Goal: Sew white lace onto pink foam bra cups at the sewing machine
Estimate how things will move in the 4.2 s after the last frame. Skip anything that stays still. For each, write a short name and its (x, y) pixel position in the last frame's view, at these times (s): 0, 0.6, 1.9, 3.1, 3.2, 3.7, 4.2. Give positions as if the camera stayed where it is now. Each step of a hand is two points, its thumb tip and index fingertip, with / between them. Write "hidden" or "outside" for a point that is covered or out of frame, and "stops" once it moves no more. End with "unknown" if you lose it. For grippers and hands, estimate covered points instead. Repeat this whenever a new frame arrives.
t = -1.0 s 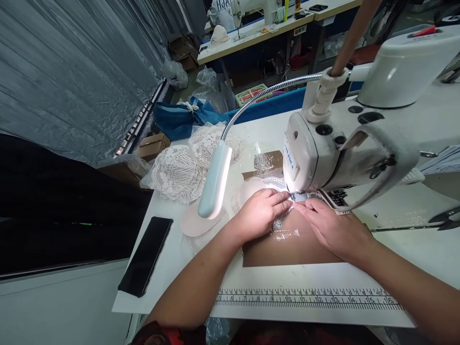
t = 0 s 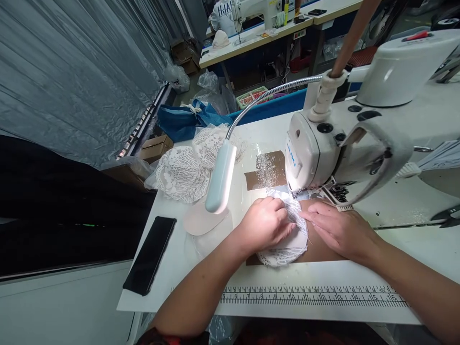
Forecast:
pink foam bra cup with white lace: (282, 232) (281, 234) (278, 215) (273, 202) (273, 200) (271, 198) (271, 197)
left hand: (296, 225)/(280, 224) (289, 227)/(296, 207) (294, 220)/(295, 207) (288, 215)/(295, 202) (288, 212)/(294, 200) (291, 222)/(294, 211) (290, 220)/(291, 213)
right hand: (317, 220)/(299, 217) (317, 216)/(300, 213) (313, 211)/(299, 205) unknown

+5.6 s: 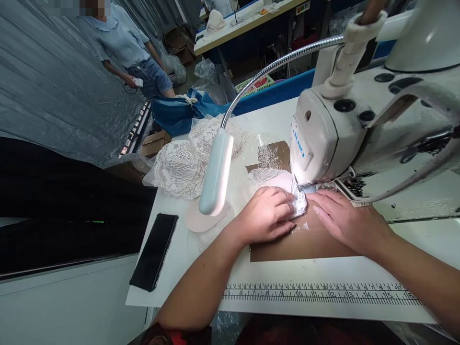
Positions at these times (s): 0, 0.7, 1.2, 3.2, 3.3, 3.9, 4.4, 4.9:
pink foam bra cup with white lace: (276, 190) (276, 191) (275, 187) (255, 177) stops
pink foam bra cup with white lace: (208, 218) (208, 218) (208, 218) (221, 261) (256, 343) (308, 249) (310, 250) (309, 253)
left hand: (298, 224)/(297, 213) (302, 220)/(300, 213) (299, 215)/(299, 200) (212, 254)/(197, 265) (232, 281)/(221, 269) (302, 231)/(303, 212) (303, 221)/(290, 211) (287, 230)/(292, 227)
right hand: (318, 206)/(308, 197) (320, 212)/(305, 207) (322, 207)/(303, 198) (317, 210)/(303, 202) (318, 209)/(304, 200) (316, 239)/(309, 239) (315, 237)/(326, 243) (316, 228)/(319, 233)

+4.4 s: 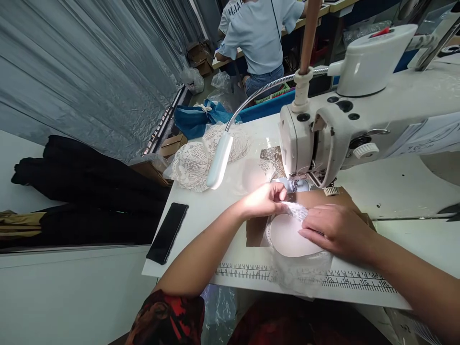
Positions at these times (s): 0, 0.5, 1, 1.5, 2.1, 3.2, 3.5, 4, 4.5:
pink foam bra cup with white lace: (295, 237) (295, 239) (294, 238) (293, 236) (289, 228) (291, 232) (291, 233) (292, 226) (289, 227)
left hand: (292, 212)/(281, 203) (278, 219)/(282, 217) (296, 217)/(295, 205) (286, 210)/(278, 201) (283, 197)/(278, 196) (302, 208)/(295, 209) (299, 205)/(291, 205) (282, 190)/(285, 192) (290, 208)/(293, 194)
right hand: (302, 227)/(311, 234) (303, 219)/(307, 225) (302, 219)/(314, 226) (301, 218)/(314, 226) (302, 209)/(302, 212) (304, 201)/(305, 210) (301, 202)/(306, 212) (303, 203)/(296, 201) (303, 205)/(297, 196)

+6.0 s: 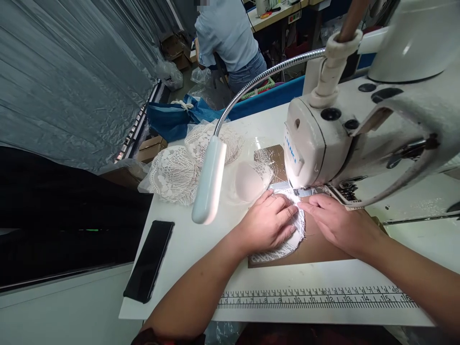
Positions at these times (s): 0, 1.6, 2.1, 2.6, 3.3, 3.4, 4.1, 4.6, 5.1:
pink foam bra cup with white lace: (279, 227) (275, 207) (274, 202) (273, 202) (274, 202) (273, 201) (275, 199) stops
left hand: (296, 228)/(297, 210) (288, 209)/(293, 196) (291, 216)/(282, 217) (291, 215)/(283, 215) (292, 224)/(296, 209) (292, 225)/(297, 209) (294, 225)/(293, 202) (291, 225)/(299, 207) (288, 224)/(297, 206)
right hand: (318, 211)/(298, 204) (311, 208)/(295, 204) (318, 211)/(299, 201) (317, 213)/(297, 205) (323, 215)/(298, 209) (326, 216)/(300, 210) (322, 210)/(300, 202) (322, 221)/(299, 218) (324, 220)/(301, 216)

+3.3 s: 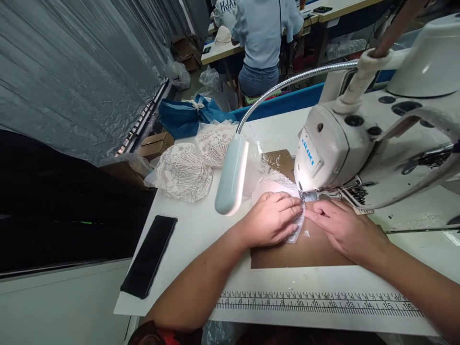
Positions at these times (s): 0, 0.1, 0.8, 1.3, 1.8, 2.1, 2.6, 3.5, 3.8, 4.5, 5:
pink foam bra cup with white lace: (280, 204) (279, 203) (280, 202) (280, 201) (280, 199) (278, 197) (278, 197) (277, 196) (275, 191) (269, 189) (281, 216)
left hand: (298, 226)/(302, 212) (298, 227)/(302, 212) (299, 228)/(299, 205) (297, 227)/(305, 211) (294, 226)/(302, 209) (292, 224)/(302, 211) (290, 226)/(304, 218) (294, 219)/(302, 205) (293, 218)/(303, 208) (289, 211)/(297, 196) (297, 226)/(289, 211)
right hand: (328, 220)/(303, 212) (331, 221)/(305, 214) (328, 215)/(305, 206) (327, 226)/(303, 221) (329, 225)/(306, 220) (331, 227)/(305, 222) (331, 228)/(304, 226) (329, 227)/(308, 225) (333, 221)/(306, 214) (325, 216)/(306, 206) (332, 214)/(314, 207)

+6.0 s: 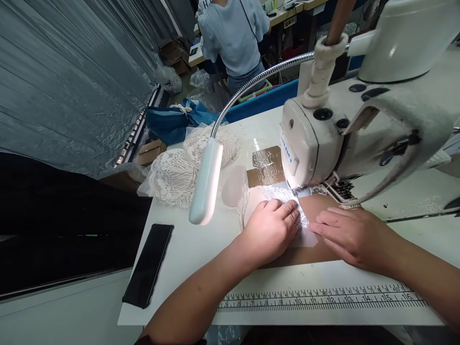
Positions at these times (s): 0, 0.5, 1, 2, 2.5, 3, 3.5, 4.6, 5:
pink foam bra cup with white lace: (277, 215) (273, 206) (266, 194) (254, 196) (258, 227) (255, 251) (259, 260) (266, 252) (267, 253)
left hand: (300, 224)/(299, 212) (293, 219)/(298, 206) (280, 211)/(290, 198) (273, 204)/(276, 197) (270, 212)/(279, 208) (274, 222)/(270, 227) (266, 218)/(255, 229) (280, 203)/(286, 216) (288, 231)/(286, 219)
right hand: (325, 229)/(310, 232) (322, 222)/(306, 218) (312, 215)/(301, 204) (308, 215)/(299, 203) (309, 215)/(300, 204) (269, 231)/(272, 234) (276, 246)/(295, 261) unknown

